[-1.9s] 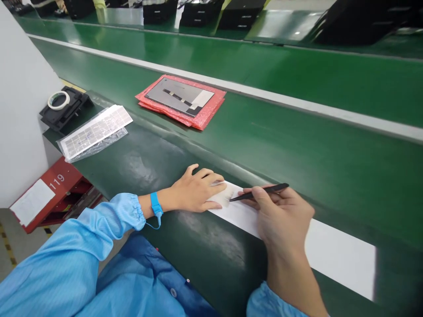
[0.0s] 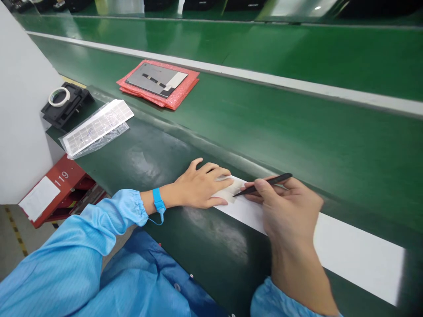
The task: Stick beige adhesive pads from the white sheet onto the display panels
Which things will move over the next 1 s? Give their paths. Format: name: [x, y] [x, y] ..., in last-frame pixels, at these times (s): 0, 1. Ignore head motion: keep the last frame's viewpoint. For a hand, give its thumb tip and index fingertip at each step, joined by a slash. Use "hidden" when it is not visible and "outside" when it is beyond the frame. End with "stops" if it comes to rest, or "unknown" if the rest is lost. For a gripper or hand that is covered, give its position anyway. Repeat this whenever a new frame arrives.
black tweezers: [263, 185] [413, 238]
beige adhesive pad: [229, 196] [334, 225]
left hand: [225, 202]/[230, 183] [206, 179]/[216, 177]
right hand: [253, 179]/[260, 181] outside/[417, 230]

